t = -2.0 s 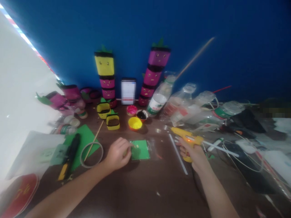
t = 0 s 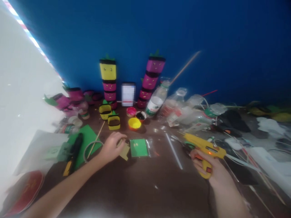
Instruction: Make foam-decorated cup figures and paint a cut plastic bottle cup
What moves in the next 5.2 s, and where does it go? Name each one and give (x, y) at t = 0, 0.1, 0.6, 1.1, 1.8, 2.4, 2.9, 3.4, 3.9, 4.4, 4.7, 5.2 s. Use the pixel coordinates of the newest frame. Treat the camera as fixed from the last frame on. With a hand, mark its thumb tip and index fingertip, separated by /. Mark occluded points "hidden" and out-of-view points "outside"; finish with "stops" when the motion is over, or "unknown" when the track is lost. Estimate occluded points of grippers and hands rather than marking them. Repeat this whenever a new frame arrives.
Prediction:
yellow hot glue gun: hidden (205, 150) (172, 142) (168, 144) (164, 146) (161, 149) stops
left hand: (123, 140)/(127, 138) (124, 140)/(128, 138) (133, 144)/(135, 142) (134, 141)/(133, 141) (131, 153)/(132, 150) stops

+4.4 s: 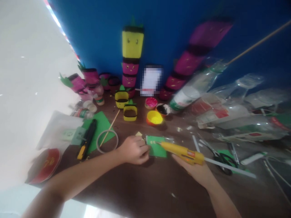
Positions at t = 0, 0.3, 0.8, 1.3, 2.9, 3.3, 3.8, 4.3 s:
right hand: (173, 156)/(175, 157) (174, 157)/(174, 153) (175, 156)/(176, 155) (173, 157)/(180, 163) (188, 151)/(179, 156) (183, 151)/(180, 160) stops

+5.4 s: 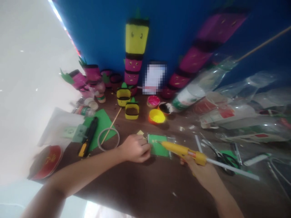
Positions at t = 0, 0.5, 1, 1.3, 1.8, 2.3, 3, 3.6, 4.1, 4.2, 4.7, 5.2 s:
yellow hot glue gun: (187, 154) (177, 145) (195, 159) (207, 169) (202, 172) (198, 171) (197, 161) (197, 157) (221, 179) stops
small pale yellow foam cutout: (156, 141) (156, 141) (153, 142) (156, 143) (155, 143) (155, 143) (153, 141) (154, 141) (163, 175) (161, 180) (159, 189) (159, 184)
left hand: (149, 149)/(149, 148) (149, 149)/(148, 148) (150, 142)/(153, 143) (156, 147)/(158, 149) (153, 146)/(155, 146) (153, 145)/(153, 146) (153, 142)/(150, 145) (156, 144)/(152, 147) (162, 181)/(162, 179) (161, 187)/(162, 185) (156, 194)/(160, 189) (155, 190)/(160, 188)
right hand: (183, 151)/(183, 160) (169, 143)/(168, 148) unknown

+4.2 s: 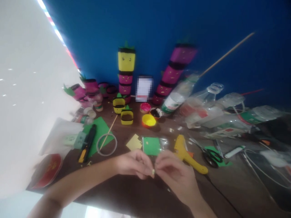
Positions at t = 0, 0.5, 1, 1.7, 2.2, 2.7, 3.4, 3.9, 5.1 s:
small pale yellow foam cutout: (153, 172) (151, 179) (150, 175) (157, 142) (152, 154) (150, 155) (159, 154) (154, 145) (140, 155)
left hand: (151, 174)/(153, 174) (148, 180)/(152, 178) (147, 177)/(152, 177) (129, 133)/(133, 131) (144, 156)/(146, 152) (145, 159)/(145, 156) (138, 150)/(139, 151) (129, 141)/(129, 142) (131, 155)/(132, 154)
right hand: (157, 169)/(157, 170) (154, 176)/(154, 178) (155, 172)/(155, 175) (161, 142)/(159, 143) (159, 158)/(154, 155) (158, 159)/(154, 156) (162, 154)/(161, 153) (157, 146)/(156, 148) (144, 155)/(143, 158)

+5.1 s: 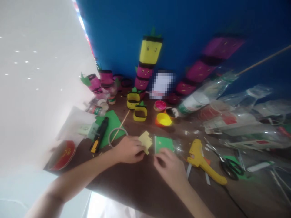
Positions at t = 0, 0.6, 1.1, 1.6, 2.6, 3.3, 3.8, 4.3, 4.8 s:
small pale yellow foam cutout: (155, 156) (156, 153) (161, 153) (165, 155) (161, 148) stops
short yellow cup with black rim and green leaf: (140, 114) (140, 114) (140, 113) (147, 119) (160, 138) stops
left hand: (143, 153)/(143, 152) (137, 135)/(138, 131) (138, 122)/(132, 113) (147, 126)/(140, 111) (160, 151)/(153, 135) (159, 151)/(150, 135) stops
right hand: (157, 155)/(155, 158) (160, 156)/(157, 156) (165, 157)/(159, 157) (168, 159)/(164, 159) (169, 158)/(163, 153) (162, 156)/(161, 150) (161, 158)/(160, 150) stops

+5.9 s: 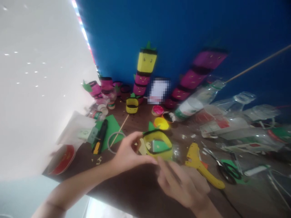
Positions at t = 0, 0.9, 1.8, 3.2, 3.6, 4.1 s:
yellow hot glue gun: (200, 163) (200, 163) (200, 163) (208, 158) (189, 153) (191, 154)
short yellow cup with black rim and green leaf: (157, 145) (159, 148) (140, 121) stops
left hand: (158, 163)/(147, 140) (157, 168)/(148, 137) (141, 128)/(136, 113) (156, 164)/(156, 153) (154, 161)/(155, 150) (154, 161)/(155, 151)
right hand: (161, 169)/(158, 158) (165, 172)/(161, 170) unknown

